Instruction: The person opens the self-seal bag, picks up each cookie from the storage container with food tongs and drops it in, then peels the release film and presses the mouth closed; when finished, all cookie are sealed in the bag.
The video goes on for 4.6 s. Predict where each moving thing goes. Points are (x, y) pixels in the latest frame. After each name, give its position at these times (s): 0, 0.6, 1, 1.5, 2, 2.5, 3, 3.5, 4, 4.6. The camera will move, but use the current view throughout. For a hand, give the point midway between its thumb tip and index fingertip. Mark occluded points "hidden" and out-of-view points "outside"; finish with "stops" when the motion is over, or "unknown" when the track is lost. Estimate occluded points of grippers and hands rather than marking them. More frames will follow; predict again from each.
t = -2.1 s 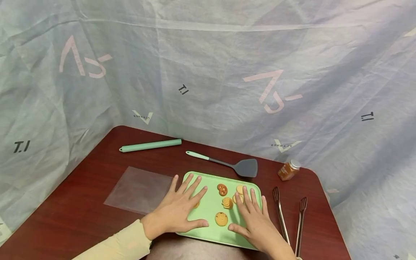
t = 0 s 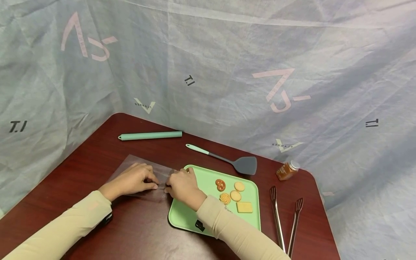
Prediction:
metal food tongs: (286, 222) (286, 222) (286, 222) (286, 221) (285, 217) (287, 216) (281, 209) (265, 204) (260, 199) (259, 199)
right hand: (169, 192) (195, 184) (265, 201) (292, 220) (291, 219) (293, 221) (285, 213) (271, 208) (267, 203) (266, 202)

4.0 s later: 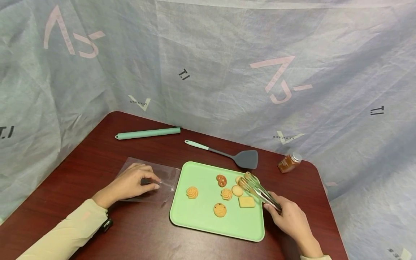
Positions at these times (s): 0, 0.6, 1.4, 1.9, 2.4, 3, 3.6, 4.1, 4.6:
metal food tongs: (262, 194) (261, 194) (259, 192) (241, 188) (205, 188) (187, 191) (178, 187) (175, 186) (211, 194)
plain round cookie: (240, 181) (240, 181) (239, 179) (220, 177) (183, 181) (166, 188) (157, 184) (154, 185) (155, 188)
right hand: (269, 198) (268, 198) (266, 197) (247, 192) (213, 193) (195, 194) (184, 189) (182, 189) (217, 197)

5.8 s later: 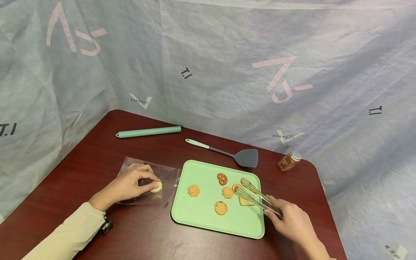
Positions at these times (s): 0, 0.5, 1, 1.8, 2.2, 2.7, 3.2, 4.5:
metal food tongs: (259, 199) (261, 194) (262, 194) (261, 194) (260, 195) (256, 192) (230, 187) (173, 186)
plain round cookie: (238, 188) (240, 183) (241, 182) (240, 182) (239, 182) (234, 180) (208, 175) hidden
right hand: (268, 204) (268, 199) (268, 199) (267, 198) (267, 198) (263, 197) (236, 191) (180, 187)

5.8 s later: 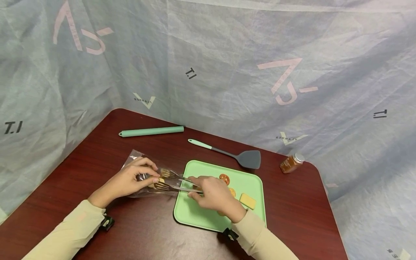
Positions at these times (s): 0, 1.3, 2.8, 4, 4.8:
metal food tongs: (182, 185) (259, 204) (253, 202) (246, 199) (242, 198)
swirled butter cookie: (231, 193) (231, 193) (231, 193) (225, 191) (221, 190)
right hand: (190, 186) (265, 209) (260, 206) (253, 204) (249, 203)

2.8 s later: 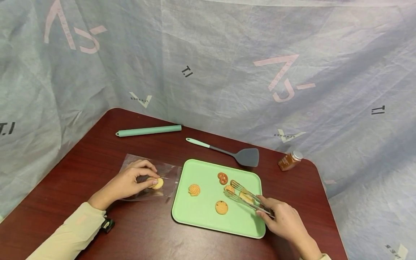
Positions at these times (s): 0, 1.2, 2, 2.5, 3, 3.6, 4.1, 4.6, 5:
metal food tongs: (251, 200) (244, 198) (240, 197) (239, 196) (232, 192) (209, 187) (185, 186) (178, 186) (177, 185)
swirled butter cookie: (229, 191) (222, 189) (219, 189) (218, 188) (211, 185) (186, 181) (163, 183) (158, 183) (157, 184)
right hand: (258, 204) (251, 203) (247, 201) (245, 201) (239, 197) (216, 191) (195, 188) (189, 188) (187, 187)

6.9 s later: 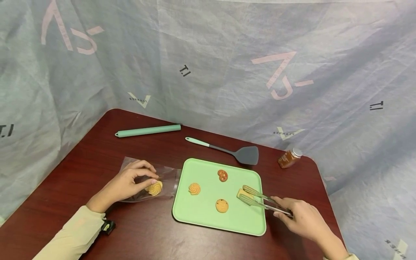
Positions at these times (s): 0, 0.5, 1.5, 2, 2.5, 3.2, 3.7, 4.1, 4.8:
metal food tongs: (266, 201) (263, 196) (265, 198) (259, 195) (235, 191) (187, 185) (180, 182) (181, 182) (225, 187)
rectangular yellow cracker: (246, 196) (244, 188) (243, 187) (237, 185) (211, 184) (162, 181) (157, 179) (157, 179) (161, 180)
right hand: (275, 207) (271, 202) (273, 204) (267, 202) (242, 196) (197, 189) (190, 186) (191, 187) (232, 192)

